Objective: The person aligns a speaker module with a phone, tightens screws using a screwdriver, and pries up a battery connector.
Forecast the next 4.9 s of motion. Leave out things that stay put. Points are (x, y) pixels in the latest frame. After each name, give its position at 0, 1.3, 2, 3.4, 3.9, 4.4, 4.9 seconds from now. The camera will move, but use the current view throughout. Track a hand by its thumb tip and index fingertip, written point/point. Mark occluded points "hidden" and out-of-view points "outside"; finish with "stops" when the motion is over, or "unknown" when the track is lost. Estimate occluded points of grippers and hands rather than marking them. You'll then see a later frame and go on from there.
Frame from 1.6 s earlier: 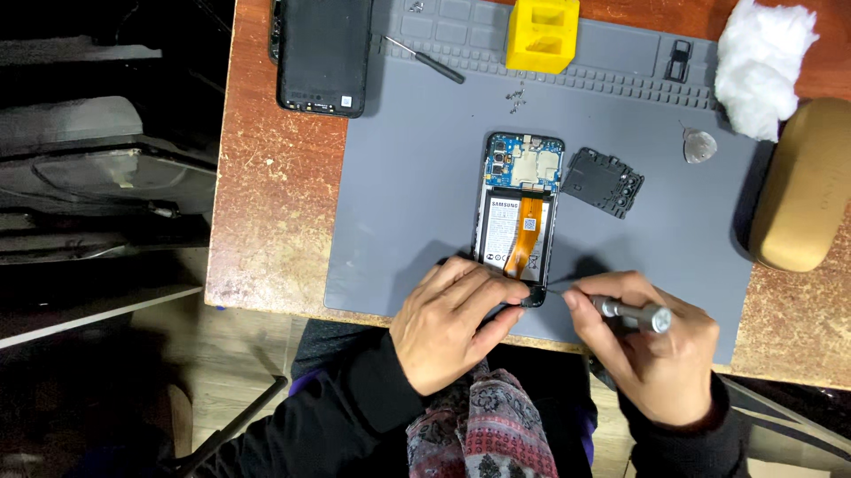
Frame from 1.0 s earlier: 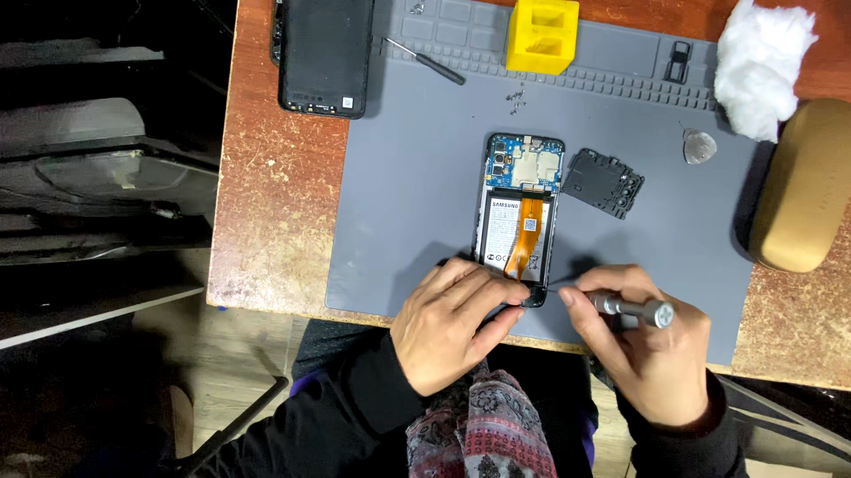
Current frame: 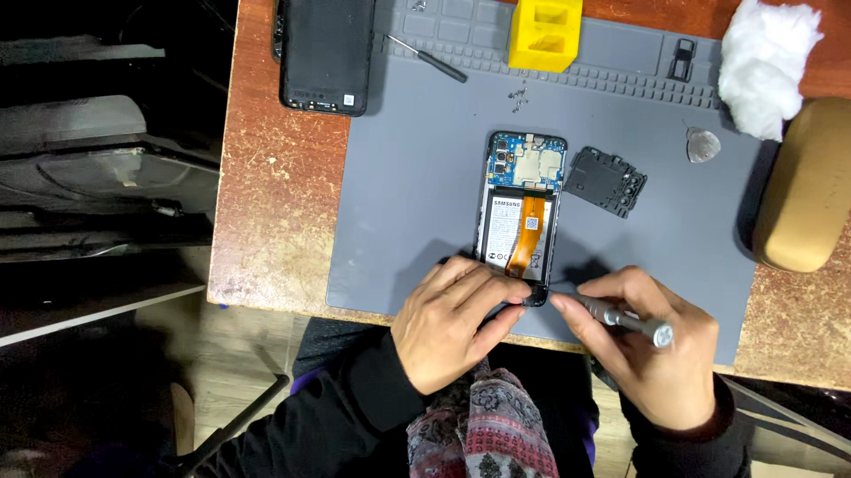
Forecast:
right hand: (560, 303)/(581, 296) (573, 315)/(575, 302) (566, 303)/(572, 293) (569, 312)/(573, 299) (569, 313)/(571, 300) (578, 312)/(570, 302) (566, 320)/(575, 302)

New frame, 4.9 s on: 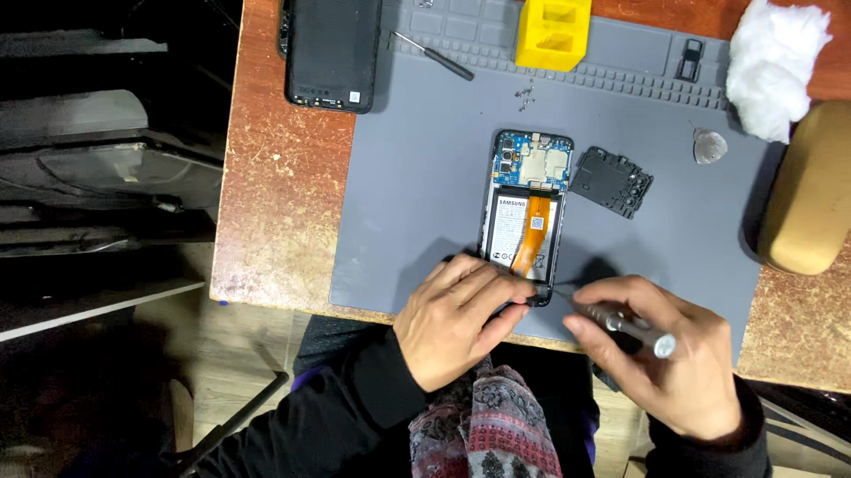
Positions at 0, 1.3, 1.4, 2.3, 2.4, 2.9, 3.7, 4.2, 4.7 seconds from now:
silver precision screwdriver: (618, 323) (622, 316) (621, 311) (617, 315) (617, 327) (621, 314) (669, 185) (617, 100) (609, 102)
left hand: (525, 301)/(523, 294) (524, 301)/(526, 293) (524, 301)/(526, 293) (524, 301)/(525, 294) (524, 301)/(524, 294) (524, 302)/(525, 294) (523, 303)/(530, 296) (525, 297)/(531, 295) (512, 282)/(525, 293)
right hand: (572, 320)/(581, 301) (572, 302)/(590, 294) (575, 301)/(586, 292) (571, 304)/(585, 293) (570, 319)/(575, 301) (573, 305)/(585, 290) (640, 182)/(636, 179) (604, 97)/(595, 115) (593, 104)/(594, 96)

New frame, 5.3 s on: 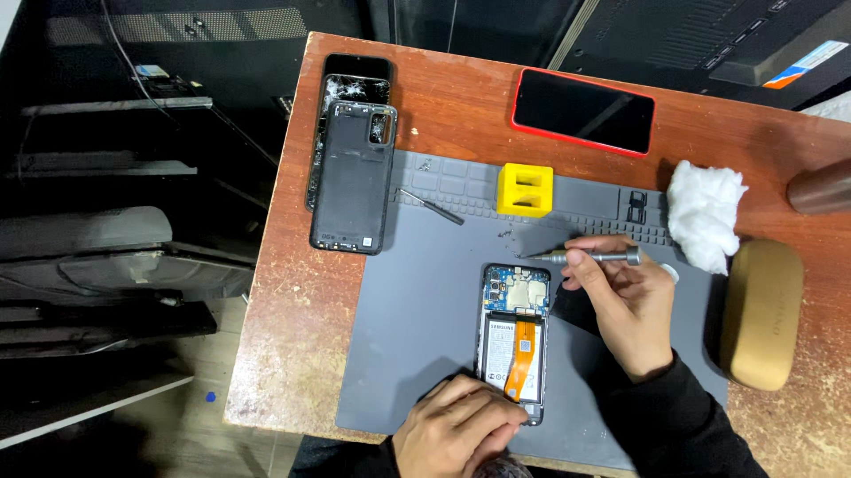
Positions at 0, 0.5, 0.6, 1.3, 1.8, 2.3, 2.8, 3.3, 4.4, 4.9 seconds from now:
left hand: (516, 415)/(518, 413) (514, 423)/(518, 415) (514, 421)/(519, 415) (517, 309)/(523, 279) (528, 301)/(527, 264) (526, 296)/(521, 262) (531, 297)/(528, 261) (532, 295)/(533, 259) (528, 276)/(520, 257) (520, 267)/(518, 267)
right hand: (572, 255)/(567, 262) (579, 255)/(576, 254) (579, 257)/(577, 257) (574, 260)/(573, 249) (577, 258)/(575, 248) (580, 259)/(576, 248) (582, 257)/(578, 247) (586, 254)/(581, 246) (588, 264)/(583, 254) (584, 265)/(579, 255)

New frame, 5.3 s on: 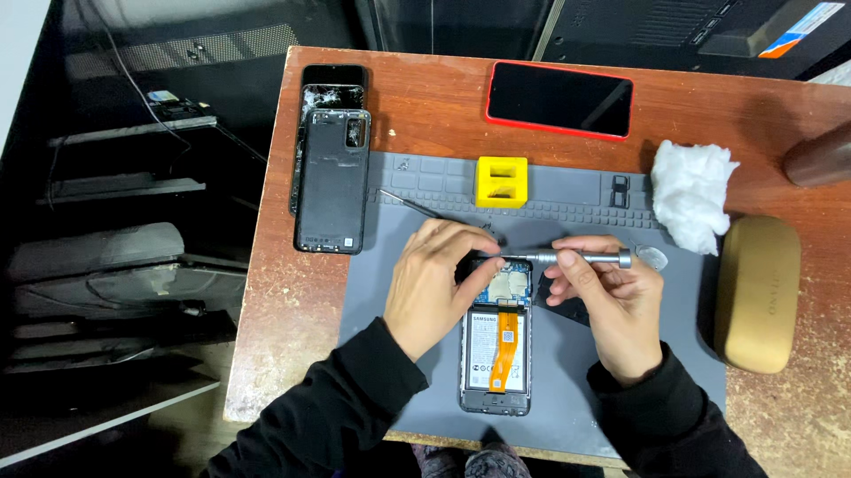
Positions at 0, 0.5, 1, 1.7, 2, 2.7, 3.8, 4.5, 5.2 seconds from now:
silver precision screwdriver: (566, 256) (567, 256) (586, 319) (565, 399) (557, 395) (558, 394) (561, 393) (548, 412) (524, 412)
left hand: (497, 258)/(492, 254) (492, 256)/(490, 256) (483, 259)/(478, 258) (470, 357)/(464, 351) (457, 378)/(457, 375) (461, 382)/(458, 380) (479, 400)/(478, 390) (474, 404)/(472, 390) (469, 407)/(471, 390)
right hand: (563, 252)/(558, 244) (565, 252)/(559, 244) (578, 322)/(570, 309) (554, 403)/(547, 389) (547, 398)/(540, 385) (548, 396)/(541, 384) (549, 395)/(545, 383) (526, 405)/(534, 394) (489, 416)/(498, 399)

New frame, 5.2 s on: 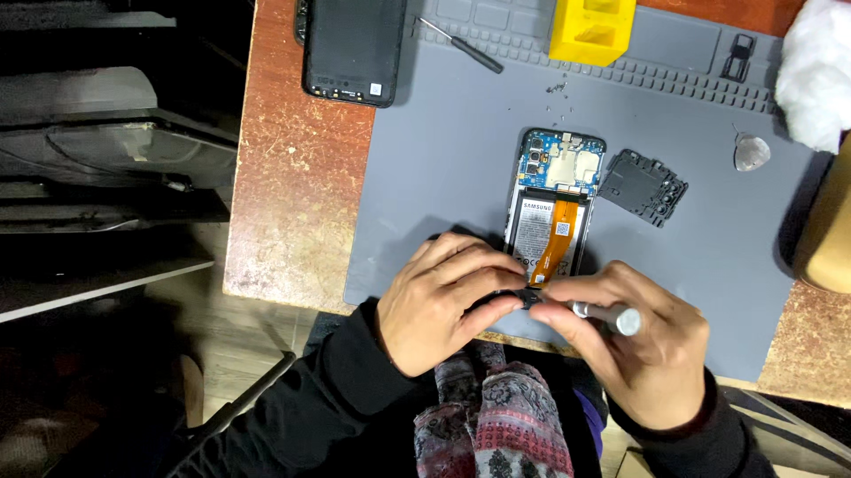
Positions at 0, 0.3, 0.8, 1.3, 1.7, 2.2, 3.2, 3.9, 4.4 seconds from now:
silver precision screwdriver: (588, 309) (585, 323) (586, 315) (575, 327) (568, 326) (569, 318) (572, 327) (570, 318) (572, 318)
left hand: (518, 300)/(519, 282) (540, 311)/(537, 278) (547, 305)/(533, 290) (546, 308)/(541, 288) (547, 309)/(539, 290) (535, 301)/(526, 291) (523, 299)/(528, 298) (532, 303)/(523, 296) (537, 302)/(523, 296)
right hand: (542, 311)/(555, 293) (528, 323)/(566, 297) (540, 311)/(572, 295) (538, 341)/(548, 305) (537, 334)/(542, 304) (534, 322)/(554, 302) (530, 338)/(547, 304) (519, 374)/(534, 341) (592, 406)/(597, 388)

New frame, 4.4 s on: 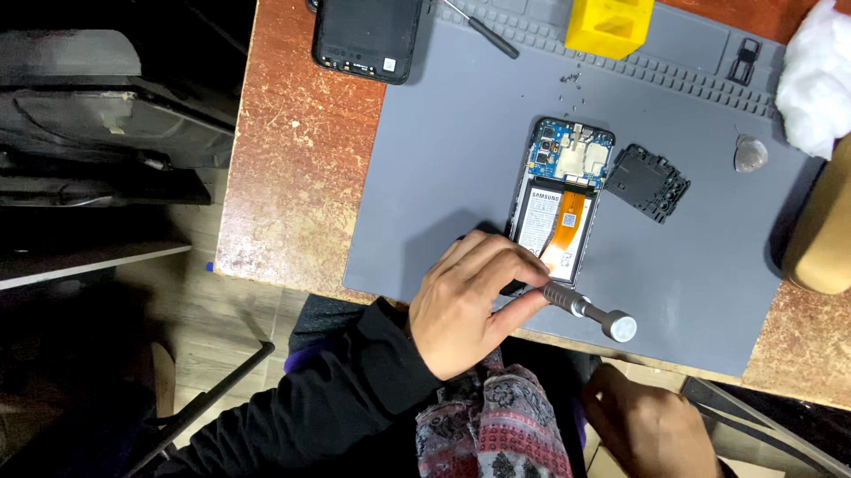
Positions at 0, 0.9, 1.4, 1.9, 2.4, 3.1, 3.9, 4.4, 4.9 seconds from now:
silver precision screwdriver: (584, 308) (588, 318) (589, 312) (715, 257) (705, 100) (718, 145) (629, 284) (629, 280) (631, 298)
left hand: (549, 291)/(535, 284) (544, 289)/(533, 286) (546, 289)/(540, 283) (553, 284)/(546, 267) (558, 276)/(549, 264) (540, 273)/(545, 263) (551, 290)/(555, 278) stops
right hand: (583, 399)/(589, 382) (546, 321)/(574, 292) (551, 313)/(568, 290) (649, 239)/(664, 233) (693, 87)/(693, 94) (705, 132)/(701, 138) (619, 279)/(611, 281) (617, 273)/(611, 278) (609, 288)/(618, 286)

